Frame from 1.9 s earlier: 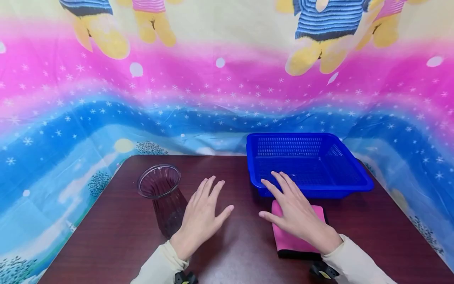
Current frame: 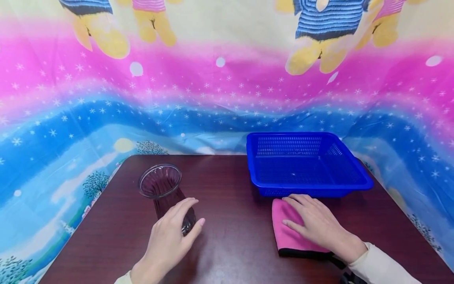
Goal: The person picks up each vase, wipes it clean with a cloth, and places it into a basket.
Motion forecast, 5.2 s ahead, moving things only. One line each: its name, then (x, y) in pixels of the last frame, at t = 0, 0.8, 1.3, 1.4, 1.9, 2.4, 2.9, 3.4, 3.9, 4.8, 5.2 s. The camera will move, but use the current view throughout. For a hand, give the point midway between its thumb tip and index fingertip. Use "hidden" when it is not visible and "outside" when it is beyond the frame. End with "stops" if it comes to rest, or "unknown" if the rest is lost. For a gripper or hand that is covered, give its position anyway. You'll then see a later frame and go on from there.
left hand: (203, 211) (181, 214) (168, 216) (165, 215) (156, 207) (156, 198) (161, 193) (164, 194) stops
right hand: (285, 211) (292, 212) (294, 212) (294, 212) (297, 212) (299, 210) (302, 210) (303, 215) (312, 215) (301, 211) (299, 222)

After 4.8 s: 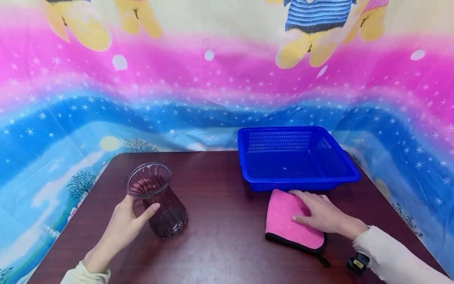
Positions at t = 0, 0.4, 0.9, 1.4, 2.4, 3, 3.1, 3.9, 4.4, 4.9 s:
pink cloth with black trim: (294, 222) (295, 222) (295, 222) (295, 225) (286, 217) (273, 216) (270, 216) (251, 216) (237, 212) (222, 210)
right hand: (293, 205) (290, 216) (290, 219) (289, 221) (281, 212) (268, 211) (266, 211) (248, 212) (235, 209) (221, 206)

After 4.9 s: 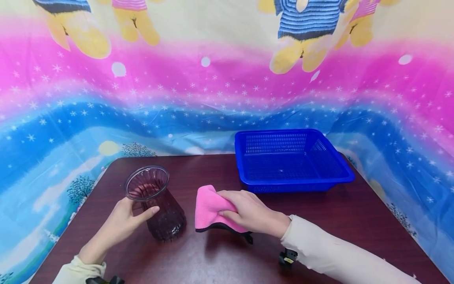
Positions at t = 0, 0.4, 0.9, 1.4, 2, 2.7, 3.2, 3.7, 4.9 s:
pink cloth with black trim: (219, 211) (211, 210) (199, 207) (186, 204) (184, 202) (184, 205) (188, 210) (192, 213) (199, 220)
right hand: (218, 207) (210, 205) (199, 202) (188, 200) (185, 199) (186, 203) (188, 206) (193, 211) (199, 216)

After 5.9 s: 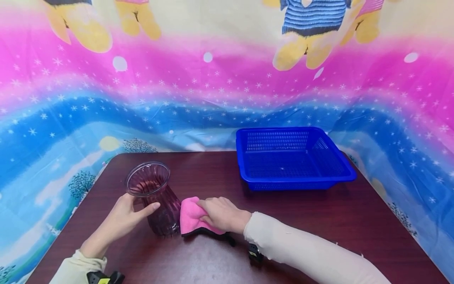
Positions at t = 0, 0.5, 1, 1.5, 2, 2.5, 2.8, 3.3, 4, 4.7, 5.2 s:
pink cloth with black trim: (200, 217) (200, 214) (199, 207) (197, 200) (191, 195) (186, 194) (185, 194) (185, 195) (184, 196) (185, 198) (186, 200)
right hand: (201, 213) (201, 209) (201, 205) (198, 196) (192, 193) (187, 191) (186, 192) (185, 192) (185, 194) (188, 198) (188, 199)

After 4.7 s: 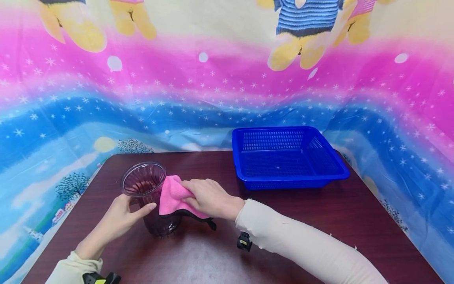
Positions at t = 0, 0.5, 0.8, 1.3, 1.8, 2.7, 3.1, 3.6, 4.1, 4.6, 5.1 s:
pink cloth with black trim: (182, 197) (182, 199) (183, 200) (186, 204) (187, 207) (191, 211) (193, 213) stops
right hand: (184, 197) (184, 198) (185, 200) (188, 204) (188, 205) (191, 207) (192, 207) stops

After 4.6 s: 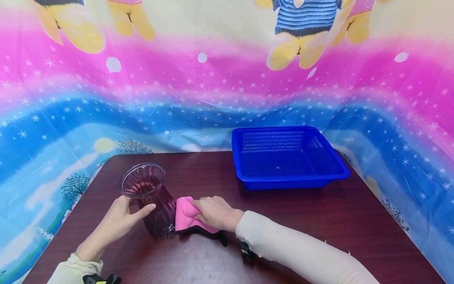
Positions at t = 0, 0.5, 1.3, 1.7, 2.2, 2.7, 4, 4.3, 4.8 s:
pink cloth with black trim: (194, 216) (195, 214) (191, 203) (188, 202) (180, 202) (179, 203) (186, 209) (187, 211) (189, 214)
right hand: (195, 211) (194, 207) (193, 200) (189, 198) (181, 200) (181, 200) (186, 207) (188, 210) (191, 212)

